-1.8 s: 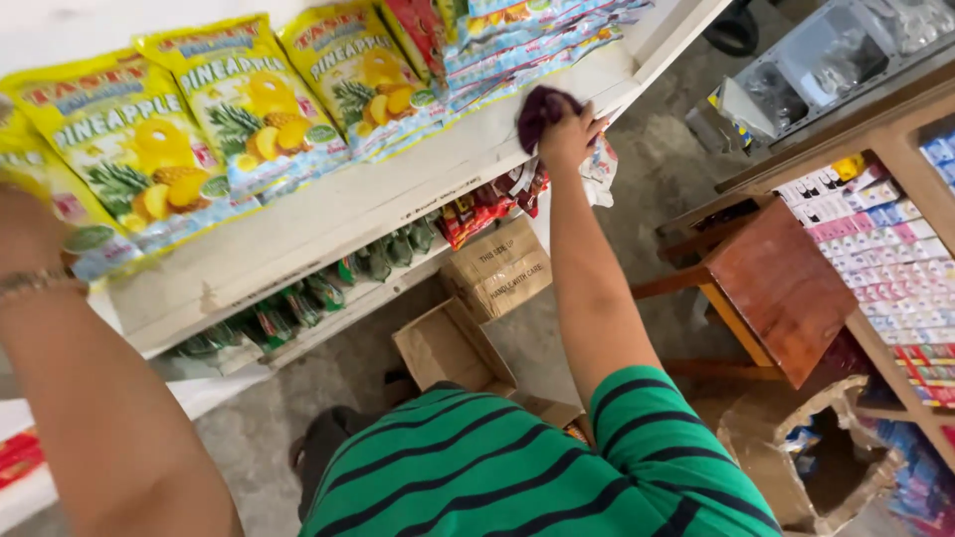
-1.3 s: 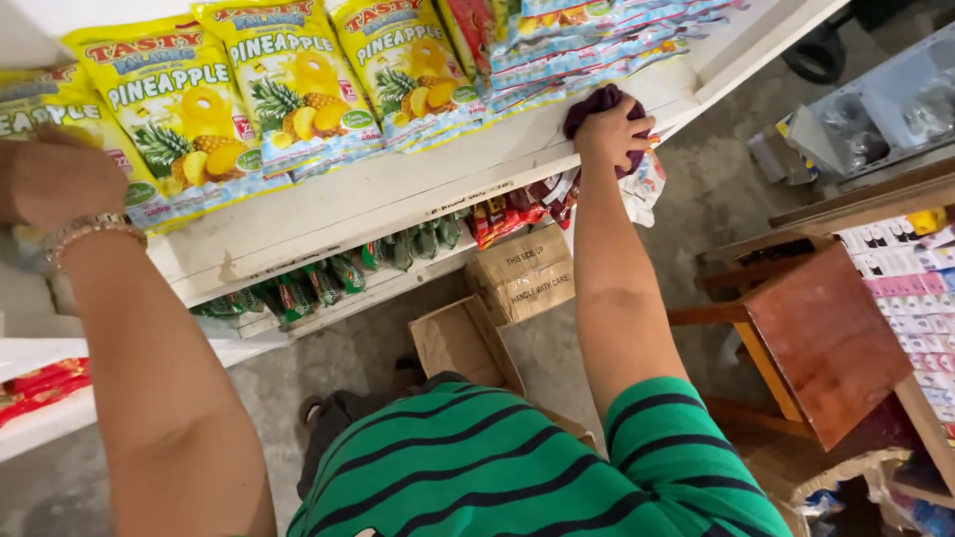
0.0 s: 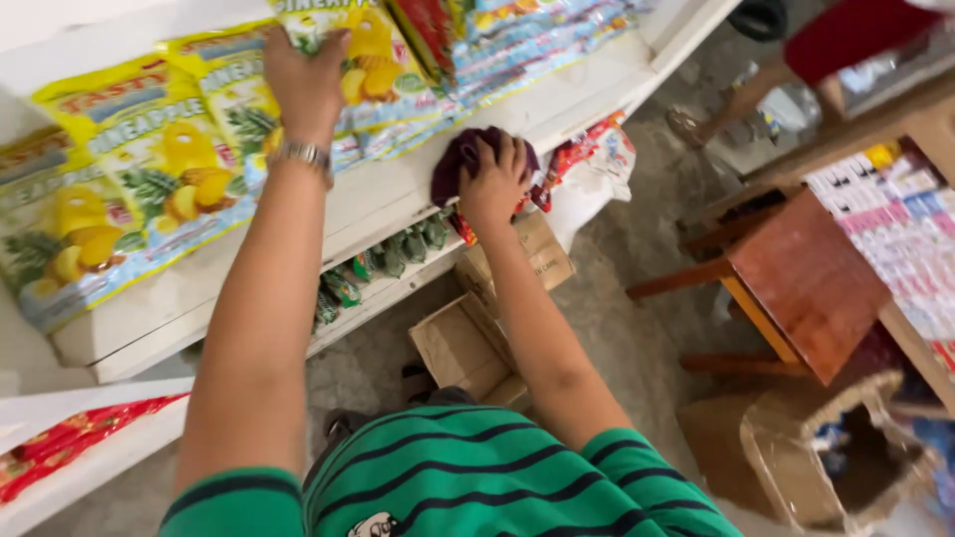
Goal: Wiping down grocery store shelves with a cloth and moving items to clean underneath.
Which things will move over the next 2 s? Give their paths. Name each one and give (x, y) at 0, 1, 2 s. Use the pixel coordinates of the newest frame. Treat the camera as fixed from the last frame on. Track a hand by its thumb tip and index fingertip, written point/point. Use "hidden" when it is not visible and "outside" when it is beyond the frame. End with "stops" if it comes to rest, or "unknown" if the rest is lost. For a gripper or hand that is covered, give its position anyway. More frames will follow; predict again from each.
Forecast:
dark purple cloth: (477, 164) (606, 90) (460, 181)
left hand: (341, 29)/(278, 26) (424, 44)/(387, 14) (120, 387)/outside
right hand: (465, 170)/(480, 140) (593, 71)/(615, 65) (443, 195)/(446, 164)

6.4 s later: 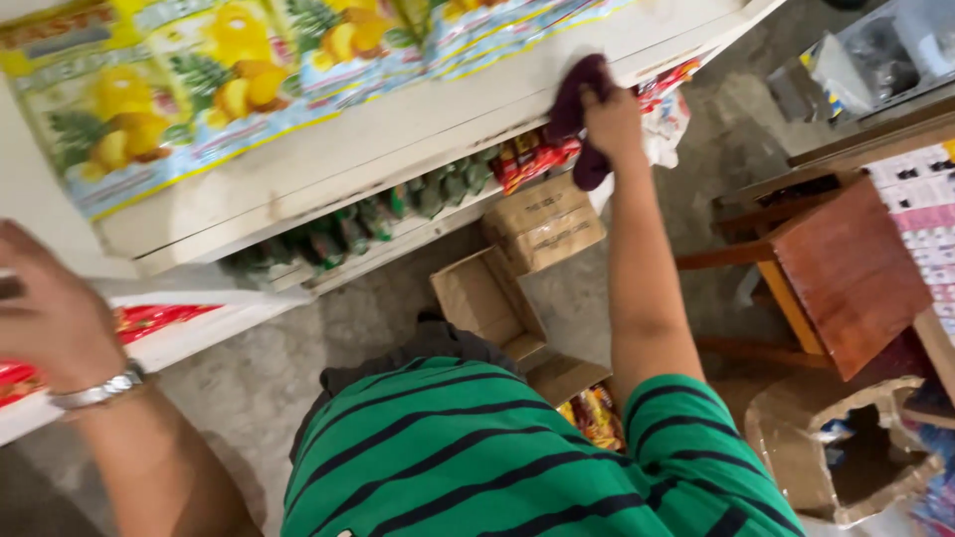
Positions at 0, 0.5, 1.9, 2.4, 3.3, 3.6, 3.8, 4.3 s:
dark purple cloth: (582, 112) (275, 256) (332, 181) (376, 182) (702, 57) (720, 51) (721, 48) (619, 83)
left hand: (11, 290)/outside outside (32, 241)/outside (341, 235)/(304, 188) (348, 222)/(306, 188) (345, 222)/(306, 185) (350, 225)/(307, 185) (352, 211)/(310, 177)
right hand: (584, 91)/(593, 90) (264, 231)/(267, 193) (305, 205)/(296, 168) (344, 204)/(339, 174) (697, 43)/(714, 24) (724, 28)/(731, 18) (721, 24)/(727, 13) (605, 74)/(628, 49)

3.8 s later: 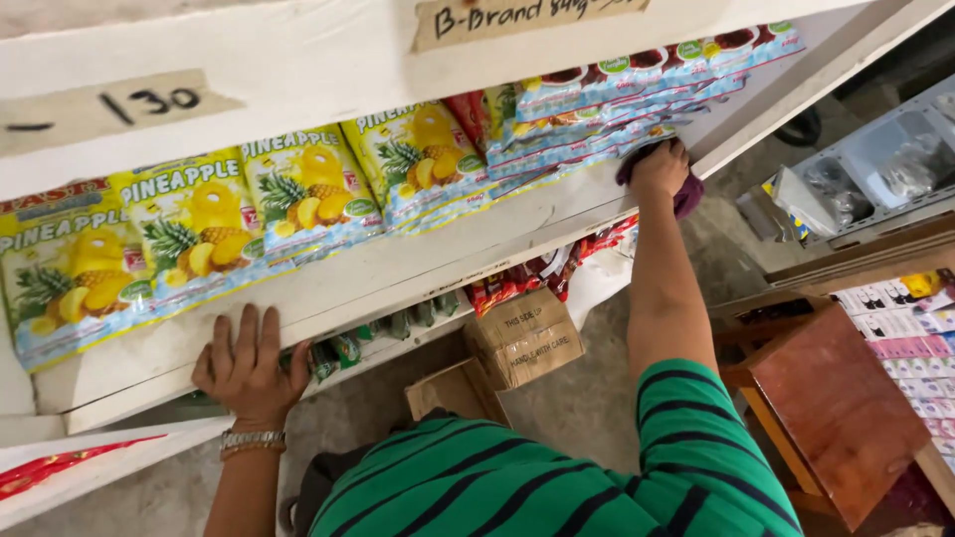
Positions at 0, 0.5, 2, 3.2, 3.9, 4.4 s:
dark purple cloth: (660, 173) (570, 205) (181, 303) (588, 200) (561, 197) (320, 281)
left hand: (311, 346)/(274, 311) (314, 334)/(277, 304) (138, 473)/(125, 460) (231, 373)/(173, 340) (254, 372)/(186, 341) (134, 523)/(121, 500)
right hand: (656, 155)/(661, 146) (557, 197)/(576, 178) (148, 322)/(148, 320) (566, 204)/(574, 184) (537, 202)/(558, 180) (287, 296)/(298, 273)

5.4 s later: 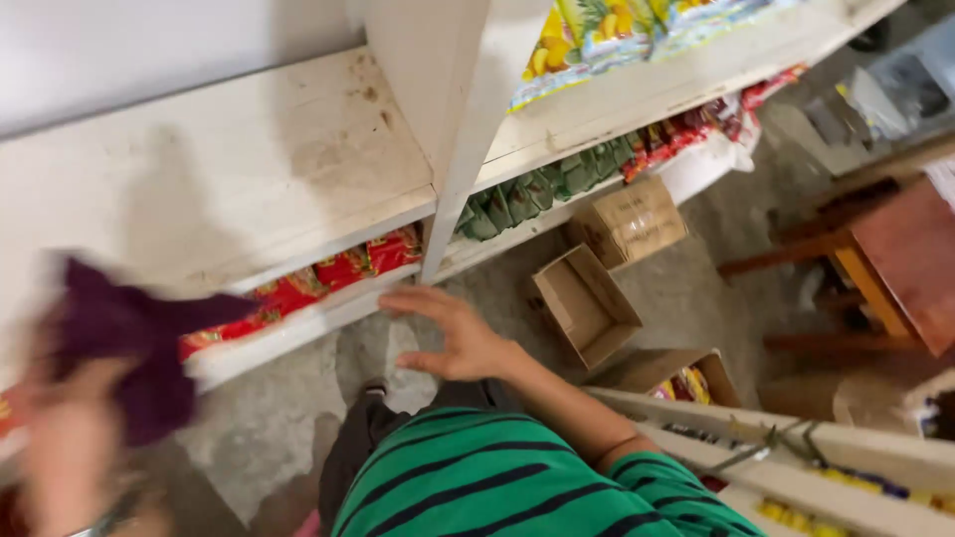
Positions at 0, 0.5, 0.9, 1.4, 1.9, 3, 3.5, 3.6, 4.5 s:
dark purple cloth: (131, 343) (72, 246) (48, 208) (277, 96) (307, 124) (143, 230) outside outside (150, 206)
right hand: (399, 359)/(381, 301) (320, 390)/(324, 335) (321, 396)/(328, 348) (364, 402)/(387, 359) (299, 468)/(329, 425) (156, 534)/(197, 484) (38, 477)/(67, 436) (43, 468)/(74, 428) (148, 470)/(168, 443)

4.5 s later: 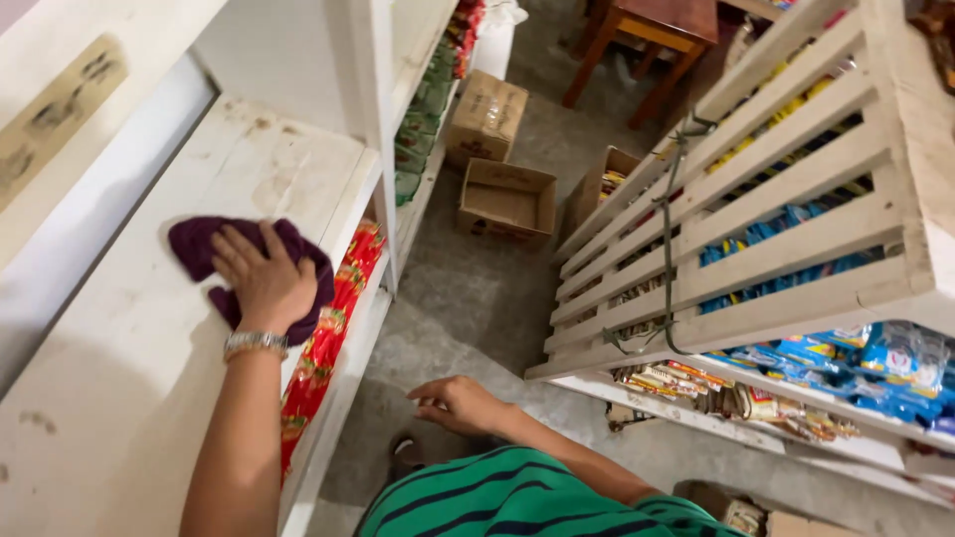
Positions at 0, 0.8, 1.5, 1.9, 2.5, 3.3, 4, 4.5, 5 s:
dark purple cloth: (254, 268) (255, 145) (223, 195) (120, 331) (197, 357) (281, 152) (436, 188) (434, 45) (407, 90)
left hand: (304, 266)/(259, 225) (299, 134)/(245, 104) (264, 179)/(201, 159) (165, 293)/(80, 301) (236, 311)/(157, 323) (320, 140)/(272, 116) (462, 164)/(434, 162) (506, 253)/(482, 262) (524, 359)/(516, 375)
right hand: (417, 415)/(409, 398) (461, 378)/(460, 363) (496, 383)/(490, 367) (494, 375)/(480, 363) (491, 352)/(474, 344) (477, 246)/(467, 237) (480, 219)/(452, 189) (450, 67)/(433, 22) (407, 102)/(389, 80)

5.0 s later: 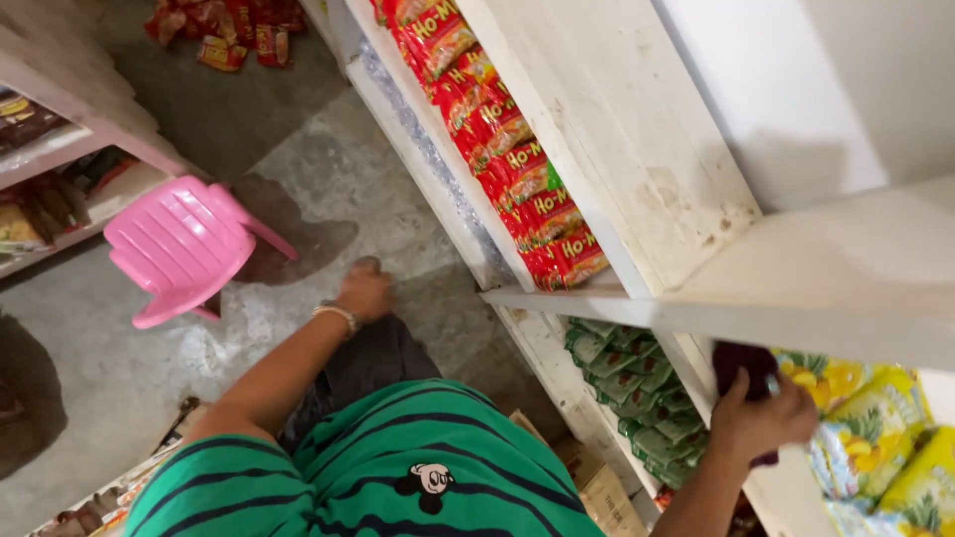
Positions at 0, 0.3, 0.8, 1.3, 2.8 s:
dark purple cloth: (746, 382) (725, 402) hidden hidden hidden
small pink plastic chair: (185, 246) (185, 246) (185, 246) (86, 280) (280, 188)
left hand: (398, 305)/(390, 288) (239, 288)/(232, 315) (173, 313)/(185, 347) (90, 344)/(72, 343) (219, 149)/(237, 148)
right hand: (734, 372)/(770, 370) (587, 360)/(599, 364) (463, 273)/(470, 255) (347, 269)/(353, 251) (262, 206)/(267, 188)

